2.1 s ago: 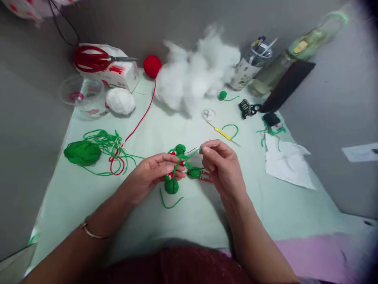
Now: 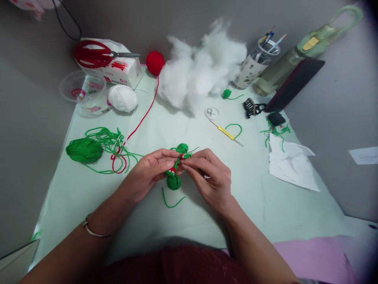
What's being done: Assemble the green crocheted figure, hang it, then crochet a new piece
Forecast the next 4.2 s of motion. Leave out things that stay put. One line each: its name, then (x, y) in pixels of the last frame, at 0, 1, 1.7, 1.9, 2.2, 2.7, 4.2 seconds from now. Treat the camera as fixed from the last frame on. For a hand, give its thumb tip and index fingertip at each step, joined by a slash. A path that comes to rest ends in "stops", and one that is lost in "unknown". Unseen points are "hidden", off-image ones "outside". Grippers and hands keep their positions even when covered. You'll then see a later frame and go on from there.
green crocheted figure with red and white trim: (175, 168) (174, 165) (174, 176) (175, 180) (181, 182) (181, 190) (174, 183)
metal yarn needle: hidden (177, 162) (188, 160) (191, 159) (196, 158) (205, 155) (184, 160)
left hand: (176, 161)/(179, 157) (175, 158)/(174, 158) (185, 168)/(173, 162) (186, 172)/(176, 166) (187, 178)/(179, 171) (191, 188)/(186, 183) (181, 165)/(179, 169)
right hand: (187, 166)/(180, 163) (179, 166)/(179, 179) (182, 169)/(176, 171) (181, 177)/(180, 177) (196, 157)/(198, 162) (213, 145)/(219, 153) (188, 161)/(185, 166)

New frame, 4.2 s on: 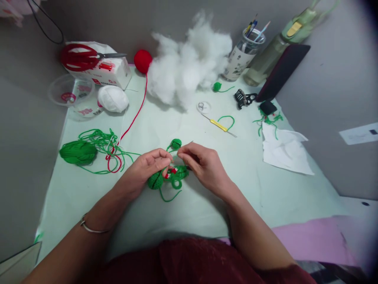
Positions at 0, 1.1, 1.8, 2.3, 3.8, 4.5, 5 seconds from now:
green crocheted figure with red and white trim: (168, 176) (150, 170) (157, 174) (158, 174) (161, 180) stops
left hand: (172, 158)/(172, 162) (171, 158)/(181, 159) (174, 164)/(175, 165) (176, 166)/(175, 169) (167, 160)/(180, 146) (168, 161)/(178, 145) (164, 158)/(175, 147)
right hand: (180, 154)/(178, 159) (171, 162)/(167, 166) (172, 155)/(170, 144) (173, 155)/(168, 148) (173, 157)/(170, 161) (172, 156)/(171, 163) (171, 154)/(170, 162)

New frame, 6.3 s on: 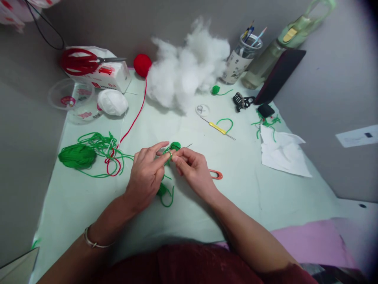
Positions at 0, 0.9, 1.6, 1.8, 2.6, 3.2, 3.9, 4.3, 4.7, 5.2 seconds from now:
green crocheted figure with red and white trim: (161, 185) (157, 177) (157, 177) (158, 176) (167, 179) (174, 179) (166, 167) stops
metal yarn needle: (171, 157) (169, 162) (177, 157) (184, 156) (194, 154) (185, 159) (181, 155) (174, 158) stops
left hand: (161, 162)/(175, 154) (163, 158)/(161, 162) (149, 151)/(149, 154) (151, 154)/(152, 155) (159, 166)/(170, 154) (172, 178)/(182, 171) (168, 165)/(169, 152) (168, 160)/(169, 149) (163, 155)/(166, 148) (163, 155)/(166, 147)
right hand: (172, 156)/(173, 166) (168, 162)/(165, 166) (172, 158)/(172, 161) (175, 154)/(178, 158) (184, 154)/(189, 159) (187, 152)/(192, 157) (178, 155)/(178, 157) (175, 158)/(174, 160) (174, 159)/(172, 163) (175, 162)/(170, 165)

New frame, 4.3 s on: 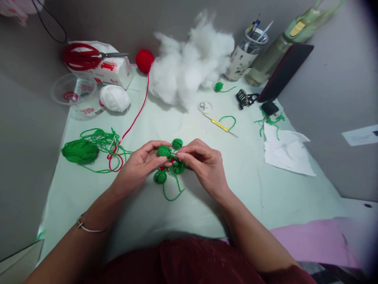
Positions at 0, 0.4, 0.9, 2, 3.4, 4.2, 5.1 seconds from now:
green crocheted figure with red and white trim: (168, 163) (167, 162) (167, 162) (169, 163) (167, 161) (174, 171) (172, 168)
metal yarn needle: (176, 154) (174, 155) (173, 156) (175, 158) hidden (185, 146) (211, 129)
left hand: (170, 156)/(171, 146) (165, 151)/(168, 145) (165, 151)/(168, 143) (173, 156)/(172, 151) (174, 160)/(170, 150) (177, 159)/(184, 158) (171, 155)/(177, 155)
right hand: (177, 154)/(176, 156) (177, 155)/(174, 159) (177, 158)/(172, 161) (173, 156)/(176, 162) (173, 159)/(173, 161) (188, 142)/(189, 151) (209, 133)/(205, 137)

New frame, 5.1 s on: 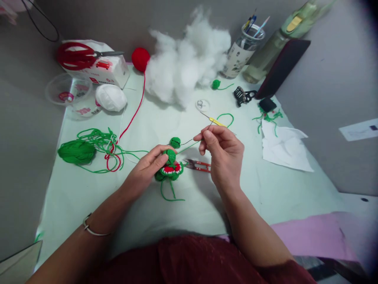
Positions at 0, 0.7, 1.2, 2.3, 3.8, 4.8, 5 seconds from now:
green crocheted figure with red and white trim: (170, 166) (166, 159) (166, 159) (166, 161) (167, 164) (170, 160) (168, 160)
metal yarn needle: (208, 126) (171, 154) (172, 154) (173, 154) hidden (178, 148) (174, 151)
left hand: (169, 154)/(175, 153) (164, 150)/(169, 141) (165, 151)/(170, 142) (167, 155)/(167, 146) (174, 161)/(174, 153) (168, 154)/(171, 146) (167, 153)/(169, 144)
right hand: (205, 130)/(202, 135) (176, 157)/(172, 160) (177, 157)/(172, 161) (176, 155)/(173, 157) (176, 154)/(172, 160) (186, 148)/(179, 149) (180, 153)/(175, 156)

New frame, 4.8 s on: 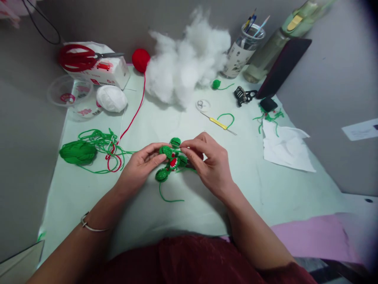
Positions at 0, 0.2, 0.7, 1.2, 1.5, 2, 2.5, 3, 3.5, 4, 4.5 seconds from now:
green crocheted figure with red and white trim: (170, 160) (167, 160) (167, 161) (166, 164) (166, 165) (167, 164) (173, 170) (176, 174) (175, 184) (169, 173) (165, 168)
metal yarn needle: (177, 148) (174, 151) (173, 154) (174, 158) (174, 157) (174, 155) (175, 154) (182, 146) (190, 141) (199, 140) (196, 140)
orange thread snips: (220, 170) (220, 170) (220, 170) (220, 170) (220, 170) (220, 170) (220, 170) (220, 170) (220, 170) (220, 170) (205, 145)
left hand: (168, 155)/(171, 147) (166, 154)/(169, 145) (167, 156)/(169, 145) (171, 162)/(166, 152) (174, 164)/(166, 155) (173, 161)/(172, 151) (177, 166)/(173, 154) (179, 169)/(179, 160) (178, 177)/(185, 171) (172, 164)/(176, 153) (166, 156)/(167, 138)
right hand: (185, 148)/(179, 150) (180, 154)/(174, 157) (180, 155)/(174, 160) (174, 157)/(173, 160) (171, 158)/(175, 162) (176, 156)/(172, 151) (172, 154)/(175, 158) (185, 140)/(188, 149) (190, 133)/(195, 142) (207, 141)/(205, 145) (203, 148)/(205, 157)

